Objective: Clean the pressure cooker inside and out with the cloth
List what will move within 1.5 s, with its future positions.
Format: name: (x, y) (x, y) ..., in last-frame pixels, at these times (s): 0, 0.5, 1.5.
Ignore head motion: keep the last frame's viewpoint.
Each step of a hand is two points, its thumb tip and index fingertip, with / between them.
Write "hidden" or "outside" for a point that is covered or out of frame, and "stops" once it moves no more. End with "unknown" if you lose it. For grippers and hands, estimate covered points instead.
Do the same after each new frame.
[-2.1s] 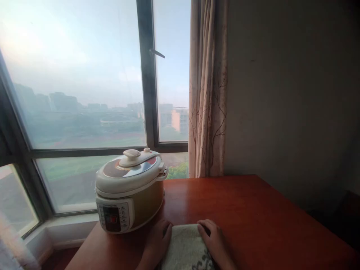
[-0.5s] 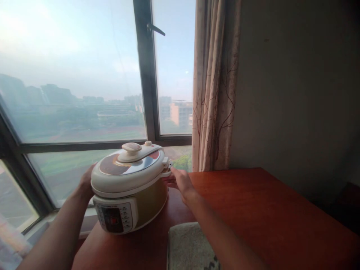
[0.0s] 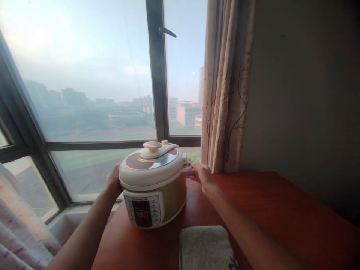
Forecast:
white and gold pressure cooker: (154, 186) (187, 182) (197, 184)
right hand: (192, 165)/(187, 168) (222, 157)/(220, 160) (234, 163)/(234, 166)

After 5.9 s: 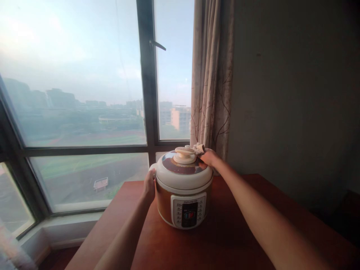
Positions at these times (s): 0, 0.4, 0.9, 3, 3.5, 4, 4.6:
white and gold pressure cooker: (183, 189) (184, 191) (184, 196) stops
patterned beige cloth: (199, 150) (203, 153) hidden (204, 164) (205, 185) (204, 157) (202, 151)
left hand: (156, 168)/(160, 170) (156, 170)/(160, 172) (154, 173)/(158, 177) stops
right hand: (196, 155)/(197, 153) (200, 160)/(200, 159) unknown

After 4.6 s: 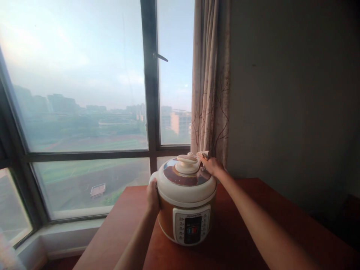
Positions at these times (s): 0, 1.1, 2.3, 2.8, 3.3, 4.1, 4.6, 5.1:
patterned beige cloth: (203, 156) (171, 170) (204, 159) (210, 163) (203, 199) (202, 157) (183, 151) (196, 154)
right hand: (199, 156)/(201, 161) (149, 194)/(153, 178) (200, 158)/(202, 154) (207, 166)/(206, 160) (199, 228)/(192, 201) (194, 150)/(196, 149) (184, 154)/(185, 154) (198, 158)/(195, 158)

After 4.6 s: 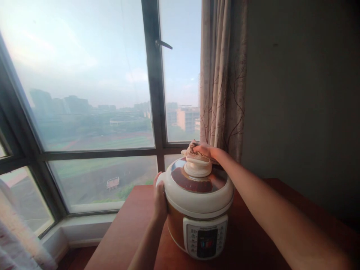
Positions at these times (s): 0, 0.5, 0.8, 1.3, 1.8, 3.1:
patterned beige cloth: (192, 149) (208, 153) (217, 159) (206, 152) (222, 166) (222, 170)
right hand: (193, 152)/(194, 153) (210, 159)/(206, 158) (218, 166)/(211, 161) (202, 153)/(203, 155) (219, 182)/(212, 166) (214, 189)/(205, 168)

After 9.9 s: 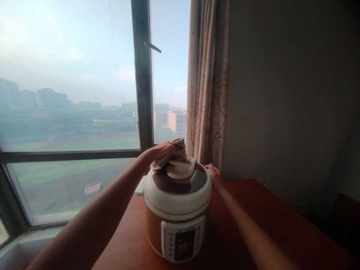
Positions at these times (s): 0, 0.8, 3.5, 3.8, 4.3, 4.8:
patterned beige cloth: (171, 154) (161, 162) (169, 152) (179, 156) (189, 159) hidden
left hand: (178, 150)/(178, 153) (160, 173)/(168, 167) (172, 155)/(171, 157) (187, 152)/(182, 155) (195, 166)/(193, 163) unknown

